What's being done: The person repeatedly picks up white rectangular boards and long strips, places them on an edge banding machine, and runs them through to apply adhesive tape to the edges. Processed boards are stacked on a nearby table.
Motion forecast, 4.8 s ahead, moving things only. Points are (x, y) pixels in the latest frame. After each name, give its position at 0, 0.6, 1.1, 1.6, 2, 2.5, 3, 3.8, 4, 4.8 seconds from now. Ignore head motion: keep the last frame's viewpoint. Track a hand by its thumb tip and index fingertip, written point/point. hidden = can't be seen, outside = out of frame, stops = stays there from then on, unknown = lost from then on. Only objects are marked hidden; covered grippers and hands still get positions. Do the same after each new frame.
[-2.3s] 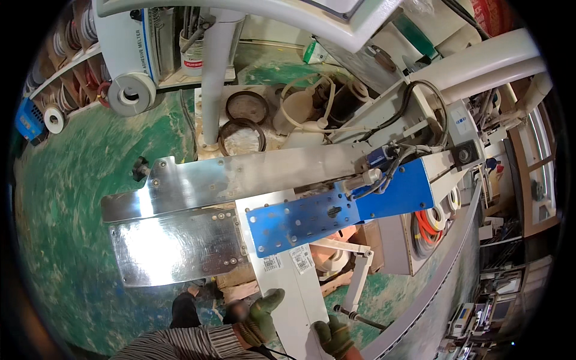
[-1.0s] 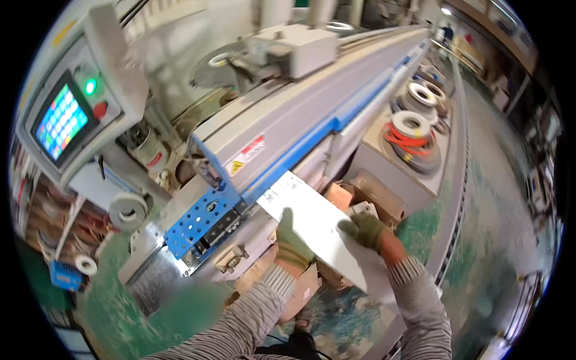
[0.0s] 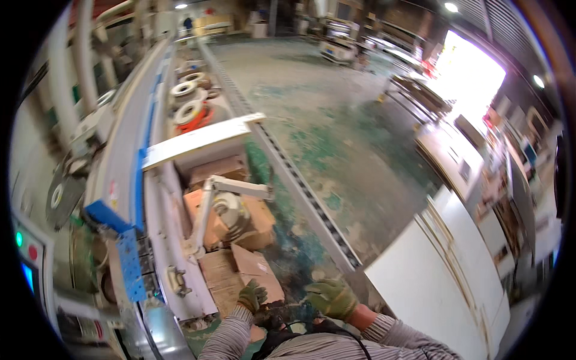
bunch of short white strips: hidden (464, 271) (464, 271) (464, 271) (459, 267) (457, 276) (447, 280) (411, 282) (413, 276) (419, 287)
left hand: (251, 279)/(259, 284) (294, 310)/(292, 316) (377, 300)/(373, 304) (416, 293)/(412, 295) (406, 288)/(404, 296) (404, 288)/(402, 297) (409, 288)/(406, 295) (415, 279)/(412, 280) stops
right hand: (312, 301)/(309, 292) (377, 334)/(374, 326) (424, 316)/(427, 309) (453, 297)/(463, 290) (461, 273)/(469, 267) (455, 282)/(462, 272) (449, 289)/(455, 276) (417, 303)/(423, 288) (419, 300)/(426, 284) (434, 290)/(435, 281)

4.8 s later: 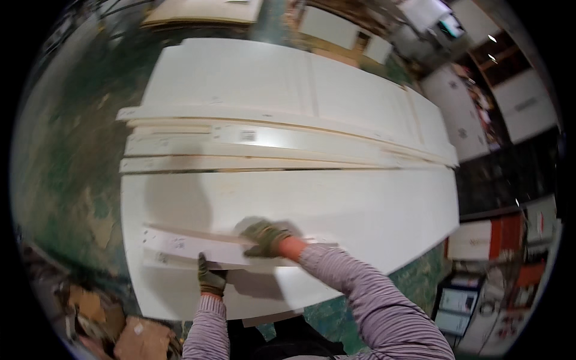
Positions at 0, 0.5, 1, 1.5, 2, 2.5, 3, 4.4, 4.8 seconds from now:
bunch of short white strips: (229, 252) (221, 255) (226, 252) (234, 250) (228, 253) (229, 247) (201, 239) (201, 239) hidden
pair of long white drilled strips: (292, 122) (284, 125) (290, 165) (287, 151) (287, 127) (294, 156) (288, 261) outside hidden
left hand: (200, 255)/(212, 247) (202, 257)/(207, 252) (200, 257)/(207, 253) (196, 258)/(205, 250) (198, 259)/(208, 252) (207, 250)/(214, 250) (200, 305)/(194, 280) unknown
right hand: (250, 252)/(244, 226) (280, 135)/(292, 117) (289, 175)/(288, 151) (291, 154)/(286, 137) (292, 140)/(291, 123) (304, 173)/(299, 145) (296, 280)/(281, 247) outside unknown

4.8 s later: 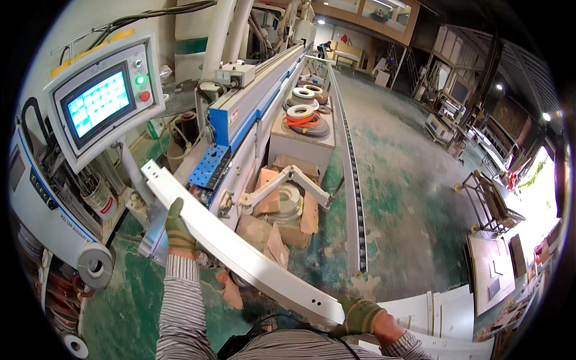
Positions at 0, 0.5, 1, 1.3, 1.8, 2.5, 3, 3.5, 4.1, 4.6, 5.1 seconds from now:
pair of long white drilled strips: (333, 311) (314, 256) (297, 231) (315, 230) (324, 234) (331, 223) (319, 225) (302, 222) (291, 223) (286, 221) (284, 221)
left hand: (181, 199)/(188, 194) (158, 196)/(161, 196) (151, 199)/(158, 199) (166, 207)/(170, 209) (227, 215)/(224, 222) (245, 208)/(239, 196) (244, 200)/(234, 195) (232, 198)/(226, 192) (226, 198)/(212, 192) (221, 206)/(205, 211) (231, 210)/(235, 209)
right hand: (331, 334)/(338, 300) (319, 270)/(312, 246) (310, 246)/(298, 224) (322, 244)/(311, 226) (329, 242)/(314, 225) (329, 231)/(325, 219) (320, 221)/(322, 218) (311, 214)/(312, 215) (308, 218)/(308, 217) (287, 216)/(283, 208) (287, 214)/(284, 206)

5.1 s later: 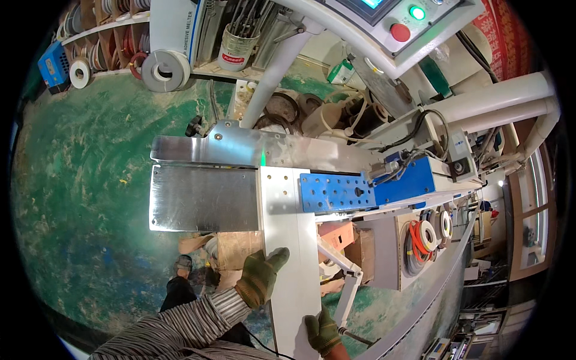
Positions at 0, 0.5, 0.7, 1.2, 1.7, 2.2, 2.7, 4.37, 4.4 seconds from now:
pair of long white drilled strips: (295, 324) (298, 323) (298, 324) (298, 323) (296, 321) (299, 315) (310, 308) (417, 348) (417, 348)
left hand: (285, 252)/(289, 252) (290, 254)/(296, 255) (288, 254)/(296, 254) (290, 252)/(299, 254) (298, 249)/(305, 251) (313, 248)/(316, 244) (333, 241)/(335, 236) (251, 318)/(247, 316) (248, 320)/(242, 315)
right hand: (307, 318)/(317, 304) (309, 320)/(314, 310) (309, 320)/(313, 311) (311, 320)/(315, 312) (317, 316)/(323, 306) (324, 311)/(333, 297) (341, 301)/(348, 292) (159, 349)/(169, 347) (157, 351)/(167, 349)

